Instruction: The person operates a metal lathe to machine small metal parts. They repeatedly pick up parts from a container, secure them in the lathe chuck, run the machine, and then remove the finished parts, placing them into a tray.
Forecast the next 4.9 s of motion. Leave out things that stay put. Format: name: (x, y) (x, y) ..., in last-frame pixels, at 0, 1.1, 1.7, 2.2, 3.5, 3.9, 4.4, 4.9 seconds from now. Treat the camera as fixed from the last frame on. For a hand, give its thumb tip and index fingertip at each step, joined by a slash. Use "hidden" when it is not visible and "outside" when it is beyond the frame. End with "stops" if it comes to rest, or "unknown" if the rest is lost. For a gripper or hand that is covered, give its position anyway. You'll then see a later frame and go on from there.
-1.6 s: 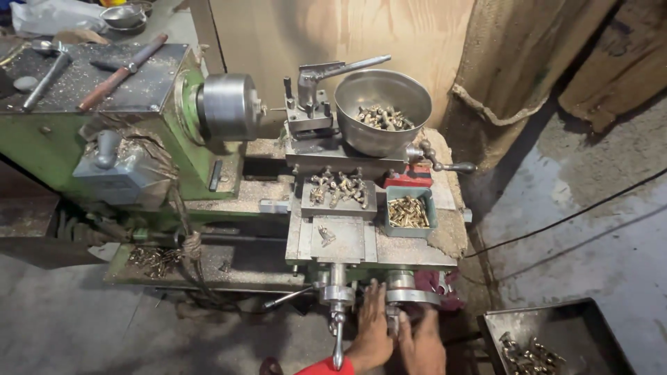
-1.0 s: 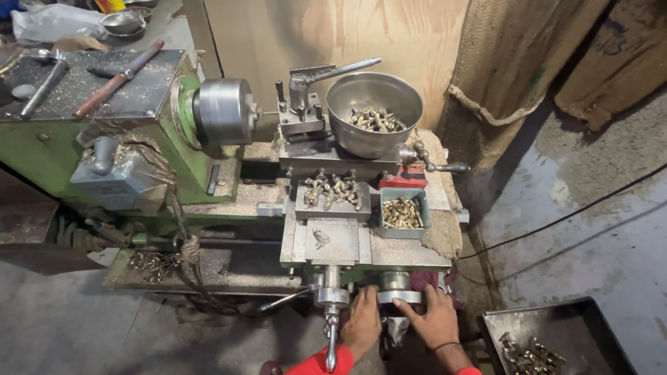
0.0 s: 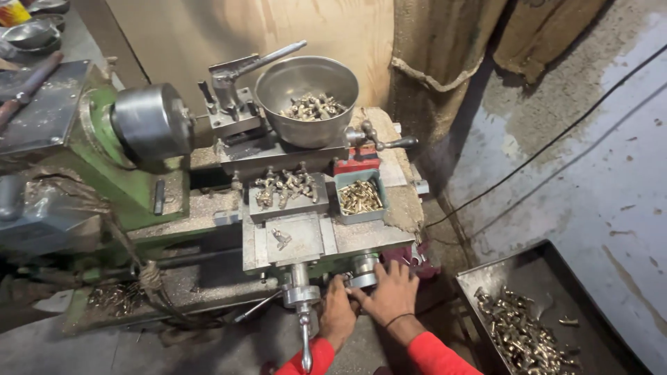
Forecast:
left hand: (357, 297)/(342, 277) (343, 294)/(341, 282) (344, 294)/(343, 282) (360, 298)/(349, 275) (339, 292)/(338, 277) (340, 297)/(338, 281) (339, 301)/(335, 294) outside/(293, 373)
right hand: (350, 292)/(378, 266) (374, 286)/(401, 266) (380, 283)/(397, 264) (364, 288)/(391, 265) (371, 287)/(396, 268) (365, 289)/(391, 267) (359, 289)/(373, 271) (334, 301)/(350, 286)

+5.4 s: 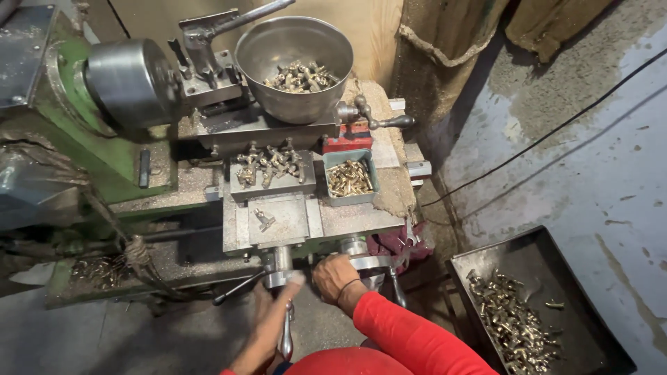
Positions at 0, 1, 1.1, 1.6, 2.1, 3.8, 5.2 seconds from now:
cross-slide crank handle: (287, 307) (298, 299) (298, 301) (304, 300) (304, 300) hidden (292, 305)
small brass tee fitting: (264, 220) (264, 220) (264, 220) (264, 220) (264, 220) hidden (364, 213)
black-tipped lathe lever: (238, 289) (238, 289) (238, 289) (238, 289) (238, 289) (251, 281) (234, 285)
left hand: (295, 282)/(272, 276) (315, 302)/(261, 269) (315, 305)/(276, 269) (313, 303)/(296, 267) (290, 291)/(309, 281) (256, 282)/(255, 283) (342, 215)/(343, 205)
right hand: (325, 282)/(331, 281) (331, 311)/(350, 281) (321, 312)/(333, 284) (340, 306)/(349, 288) (347, 307)/(357, 292) (312, 217)/(299, 200) (365, 231)/(371, 210)

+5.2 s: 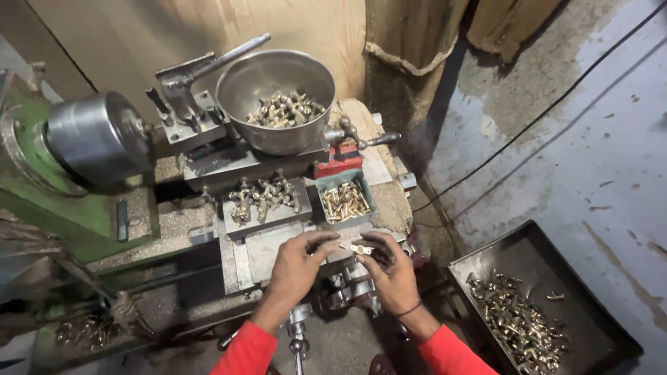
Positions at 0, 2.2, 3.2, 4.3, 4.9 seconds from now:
left hand: (335, 247)/(334, 236) (258, 373)/(253, 351) (256, 341)/(248, 313) (280, 322)/(261, 323) (323, 341)/(261, 317)
right hand: (361, 260)/(364, 237) (268, 93)/(278, 82) (314, 321)/(319, 311) (430, 316)/(425, 340) (396, 306)/(403, 295)

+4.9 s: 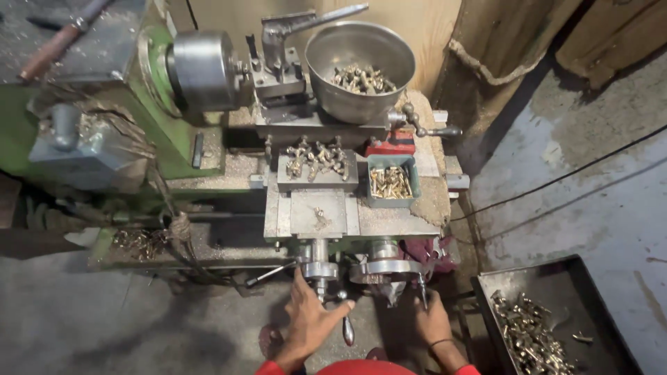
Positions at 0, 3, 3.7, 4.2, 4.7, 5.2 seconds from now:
T-handle chuck key: (69, 34) (69, 34) (69, 34) (70, 33) (175, 31) (180, 12)
large carriage handwheel: (389, 269) (418, 257) hidden hidden hidden hidden
cross-slide crank handle: (333, 300) (349, 304) hidden hidden hidden hidden
round steel lathe chuck: (204, 72) hidden (202, 62) (204, 54) (202, 54) (199, 53)
left hand: (349, 303)/(297, 266) (242, 145)/(219, 114) (227, 98)/(200, 62) (231, 104)/(209, 69) (176, 34)/(150, 7) (185, 20)/(166, 27)
right hand: (417, 298)/(426, 291) (382, 295)/(405, 302) (100, 76)/(87, 51) (87, 36)/(75, 11) (189, 35)/(176, 13) (210, 41)/outside

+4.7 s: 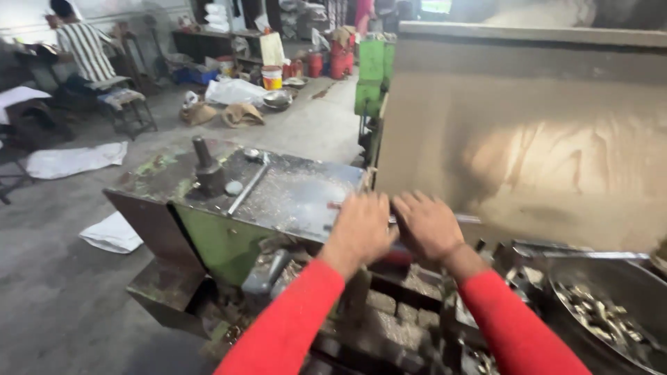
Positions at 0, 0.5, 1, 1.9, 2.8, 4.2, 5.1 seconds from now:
T-handle chuck key: (394, 217) (405, 205) (424, 222) (400, 207) (400, 207) (410, 198) (393, 202)
small brass tee fitting: hidden hidden hidden outside outside (399, 240) hidden
left hand: (395, 220)/(383, 195) (405, 210)/(384, 208) (447, 236)/(428, 204) (432, 234)/(454, 201) (438, 271)/(464, 253) (386, 186)/(373, 176) (388, 227)/(378, 198)
right hand: (399, 217)/(396, 199) (415, 226)/(416, 194) outside outside outside (418, 245)/(416, 241) (403, 225)/(422, 216)

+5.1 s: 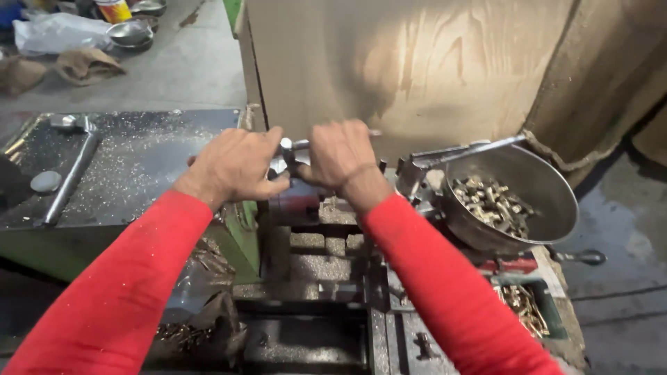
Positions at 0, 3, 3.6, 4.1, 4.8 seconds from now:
T-handle chuck key: (286, 147) hidden (140, 164) stops
left hand: (287, 178)/(267, 146) (256, 222)/(238, 194) (130, 246)/(89, 220) (174, 252)/(133, 226) outside
right hand: (305, 169)/(322, 154) outside unknown

